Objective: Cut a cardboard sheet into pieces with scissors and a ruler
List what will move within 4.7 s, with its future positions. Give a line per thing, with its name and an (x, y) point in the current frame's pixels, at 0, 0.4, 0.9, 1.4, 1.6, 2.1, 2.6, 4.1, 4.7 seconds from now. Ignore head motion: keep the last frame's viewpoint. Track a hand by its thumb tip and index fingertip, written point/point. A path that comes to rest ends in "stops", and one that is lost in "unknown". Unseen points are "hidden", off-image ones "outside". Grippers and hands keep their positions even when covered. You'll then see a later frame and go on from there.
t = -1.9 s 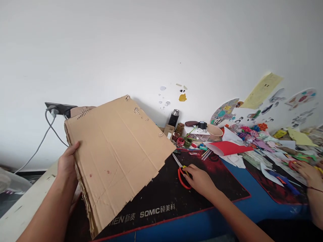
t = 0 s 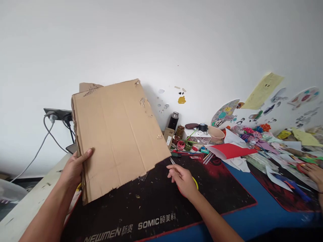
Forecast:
large brown cardboard sheet: (117, 136) (113, 137) (120, 141) (122, 142) stops
red and yellow handled scissors: (174, 165) (174, 165) (181, 179) (184, 178) (188, 170) (183, 182) (181, 184) (170, 188) (171, 186)
right hand: (170, 169)/(167, 170) (185, 178)/(181, 172) (188, 186)/(182, 176) (185, 184)/(182, 179) (191, 173)/(188, 168) (186, 175)/(175, 172) (189, 177)/(170, 174) (164, 182)/(160, 181) (164, 180)/(160, 179)

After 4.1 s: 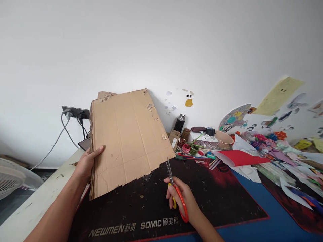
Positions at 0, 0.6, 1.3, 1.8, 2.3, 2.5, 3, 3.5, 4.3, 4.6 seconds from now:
red and yellow handled scissors: (175, 191) (176, 189) (175, 188) (174, 189) (174, 189) (175, 189) (174, 187) (174, 186) (175, 184) (175, 184)

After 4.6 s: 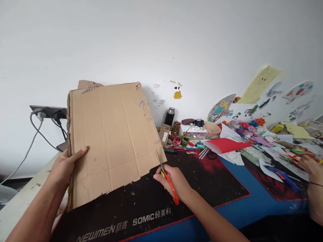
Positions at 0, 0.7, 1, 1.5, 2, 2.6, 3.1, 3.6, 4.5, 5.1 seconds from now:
large brown cardboard sheet: (113, 141) (116, 143) (114, 140) (117, 145) (118, 145) (116, 145) (117, 146) (113, 142) (121, 152) (115, 147)
left hand: (93, 151)/(86, 148) (100, 151)/(93, 147) (97, 150)/(90, 147) (98, 151)/(91, 149) (99, 152)/(92, 149) (101, 151)/(94, 148) (102, 151)/(95, 148) (96, 152)/(90, 148) (102, 154)/(96, 149) (97, 153)/(90, 148)
right hand: (154, 176)/(157, 176) (158, 169)/(166, 178) (155, 171)/(158, 176) (155, 176)/(157, 174) (157, 172)/(161, 180) (157, 168)/(166, 179) (158, 168)/(168, 178) (158, 170)/(159, 176) (153, 179)/(159, 179) (156, 175)/(159, 179)

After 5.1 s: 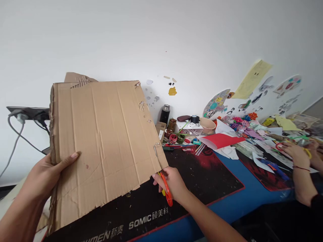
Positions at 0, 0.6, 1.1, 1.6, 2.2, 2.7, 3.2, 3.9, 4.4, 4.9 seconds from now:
large brown cardboard sheet: (105, 149) (105, 148) (108, 149) (115, 149) (114, 144) (113, 144) (73, 125) (115, 153) (105, 143) (114, 147)
red and yellow handled scissors: (164, 179) (163, 174) (165, 171) (164, 175) (162, 179) (164, 178) (162, 178) (171, 163) (170, 155) (166, 168)
left hand: (84, 157)/(77, 152) (86, 160)/(78, 152) (90, 159)/(82, 152) (93, 157)/(89, 156) (91, 154)/(87, 154) (93, 155)/(87, 154) (63, 149)/(59, 147) (86, 152)/(90, 158) (81, 171)/(104, 153) (122, 178)/(120, 166)
right hand: (151, 175)/(154, 178) (154, 173)/(157, 177) (156, 170)/(160, 175) (155, 171)/(162, 179) (151, 172)/(157, 180) (151, 172)/(155, 176) (153, 175)/(153, 176) (162, 159)/(161, 161) (162, 148)/(158, 146) (154, 167)/(153, 163)

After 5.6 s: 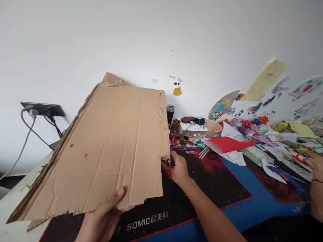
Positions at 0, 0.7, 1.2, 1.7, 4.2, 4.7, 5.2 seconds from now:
large brown cardboard sheet: (112, 148) (117, 156) (84, 142) (72, 136) hidden (88, 152) (87, 150)
red and yellow handled scissors: (170, 169) (165, 169) (172, 169) (171, 192) (162, 184) (161, 181) (160, 180)
left hand: (127, 188)/(120, 171) (121, 196)/(117, 201) (111, 189)/(103, 185) (119, 178)/(116, 176) unknown
right hand: (160, 161)/(162, 157) (163, 159)/(160, 158) (161, 167)/(160, 159) (171, 191)/(153, 182) (152, 170)/(153, 182) (150, 169)/(154, 182) (151, 169)/(156, 181)

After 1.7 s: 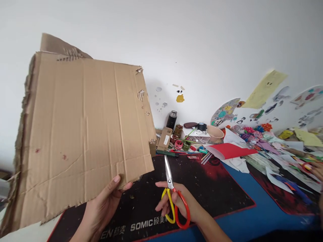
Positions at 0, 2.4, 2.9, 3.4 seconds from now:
large brown cardboard sheet: (83, 134) hidden (94, 152) (93, 149)
red and yellow handled scissors: (173, 195) (164, 186) (163, 184) (162, 182)
right hand: (173, 193)/(155, 184) (154, 172)/(155, 185) stops

